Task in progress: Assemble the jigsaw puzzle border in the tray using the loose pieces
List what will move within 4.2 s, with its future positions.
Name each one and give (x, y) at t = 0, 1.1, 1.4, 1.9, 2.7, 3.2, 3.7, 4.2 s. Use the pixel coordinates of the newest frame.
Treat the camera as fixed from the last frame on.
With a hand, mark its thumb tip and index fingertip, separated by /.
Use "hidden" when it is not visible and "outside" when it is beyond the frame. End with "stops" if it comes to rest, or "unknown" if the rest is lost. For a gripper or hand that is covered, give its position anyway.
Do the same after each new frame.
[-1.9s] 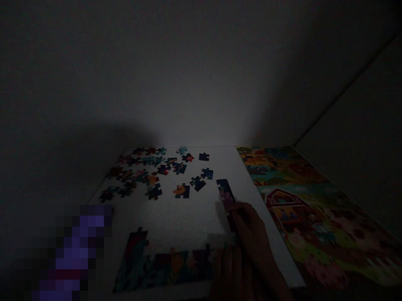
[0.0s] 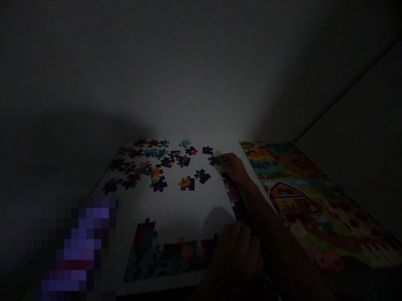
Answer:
dark blue jigsaw edge piece: (202, 176) (201, 174) (195, 168) stops
orange and blue jigsaw piece: (187, 184) (187, 184) (187, 184) (187, 184) (187, 184) (187, 184) (187, 184) (174, 172)
left hand: (257, 247)/(252, 247) (260, 247)/(252, 246) (261, 245)/(251, 245) (262, 245)/(250, 245) (260, 243)/(250, 244) (259, 237)/(249, 242) (261, 240)/(250, 244) (256, 256)/(256, 241)
right hand: (222, 160)/(217, 157) (202, 181)/(206, 183) (203, 176)/(198, 172) (196, 188)/(193, 187) (210, 168)/(205, 168) (211, 165)/(209, 166) (211, 166)/(210, 166) (179, 187)/(174, 187)

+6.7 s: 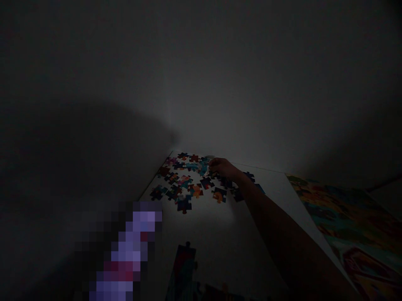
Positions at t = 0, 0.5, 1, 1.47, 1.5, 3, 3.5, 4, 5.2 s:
navy jigsaw piece with pale streaks: hidden hidden (231, 186) (231, 186) (231, 186) (231, 186) (231, 186) (225, 182) (269, 215)
right hand: (209, 169)/(208, 168) (218, 181)/(215, 173) (228, 172)/(229, 167) (227, 168)/(222, 164) (231, 167)/(226, 163) (271, 195)/(263, 191) (280, 192)/(271, 187) (281, 192)/(273, 187) (277, 193)/(268, 188)

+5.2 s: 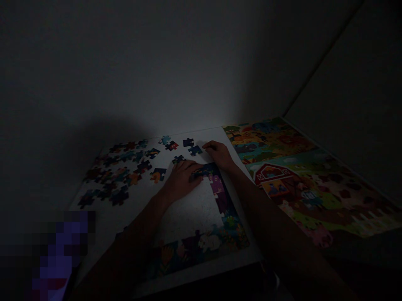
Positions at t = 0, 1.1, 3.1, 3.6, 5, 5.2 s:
navy jigsaw piece with yellow streak: (152, 154) (152, 154) (152, 153) (152, 154) (189, 175) (188, 176)
left hand: (200, 177)/(203, 168) (193, 170)/(201, 162) (155, 155)/(158, 151) (158, 154)/(153, 150) (190, 180)/(193, 174) (190, 180)/(191, 173)
right hand: (208, 149)/(202, 148) (206, 153)/(200, 151) (198, 158)/(196, 156) (199, 157)/(197, 155) (195, 162)/(195, 157) (194, 163)/(194, 157)

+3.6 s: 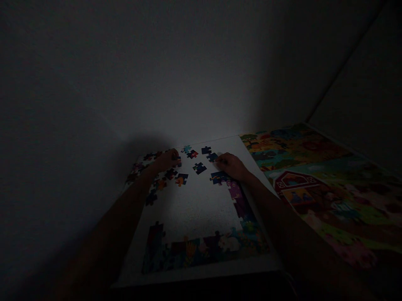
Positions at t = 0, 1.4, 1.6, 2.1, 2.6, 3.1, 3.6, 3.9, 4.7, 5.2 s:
dark blue jigsaw edge piece: (199, 168) (199, 168) (199, 168) (199, 168) (198, 168) (196, 173) (192, 175) (192, 178) (194, 183) (195, 181)
navy jigsaw piece with yellow streak: (177, 161) (208, 180) stops
left hand: (181, 161)/(178, 158) (210, 185)/(212, 179) (210, 185)/(210, 178) (184, 177)/(195, 166) (189, 177)/(199, 170) (197, 175)/(195, 168) (193, 177)/(194, 165) (187, 181)/(196, 170) (200, 190)/(200, 180) (199, 187)/(201, 178)
right hand: (217, 164)/(215, 162) (214, 168)/(213, 164) (212, 169)/(213, 164) (210, 172)/(212, 164) (222, 166)/(215, 163) stops

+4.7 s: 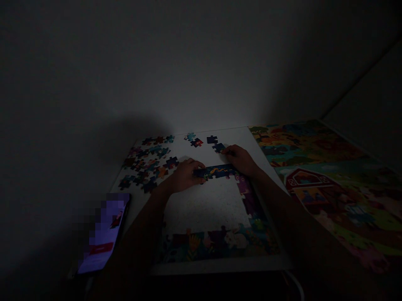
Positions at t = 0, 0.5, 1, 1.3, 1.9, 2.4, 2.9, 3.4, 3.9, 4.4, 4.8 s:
blue-green jigsaw edge piece: (219, 148) (219, 148) (219, 148) (219, 148) (218, 149) (202, 165) (199, 172) stops
dark blue jigsaw edge piece: (199, 173) (200, 172) (195, 166) (196, 157) stops
left hand: (204, 181)/(205, 170) (203, 178)/(206, 168) (190, 169)/(194, 164) (189, 162)/(192, 157) (188, 161)/(191, 156) (204, 172)/(204, 156) (199, 176)/(205, 169) (202, 176)/(206, 170) (203, 177)/(206, 168) (204, 177)/(206, 169) (208, 178)/(208, 169)
right hand: (227, 157)/(221, 154) (227, 156)/(221, 154) (227, 157)/(221, 155) (232, 152)/(227, 149) (218, 154)/(221, 147) (205, 162)/(205, 161) (212, 163)/(210, 162) (211, 165)/(210, 164) stops

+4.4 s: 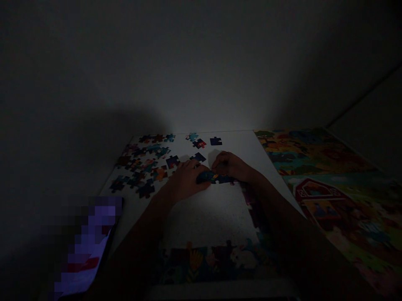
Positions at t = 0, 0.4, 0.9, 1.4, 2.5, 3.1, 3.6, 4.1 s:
blue-green jigsaw edge piece: (205, 176) (206, 176) (208, 184) stops
orange and blue jigsaw piece: hidden hidden (176, 181) (176, 181) (176, 181) (183, 186) (181, 190) (171, 184)
left hand: (207, 182)/(209, 173) (212, 183)/(211, 173) (159, 135)/(168, 133) (173, 265)/(163, 233) (173, 188)/(182, 177) (186, 193)/(182, 174) (181, 198)/(184, 182) (173, 188)/(175, 178)
right hand: (213, 171)/(213, 171) (213, 171)/(214, 169) (230, 182)/(227, 168) (239, 234)/(239, 204) (231, 167)/(224, 165) (209, 156)/(206, 158) (203, 165)/(197, 158) (201, 163)/(199, 160)

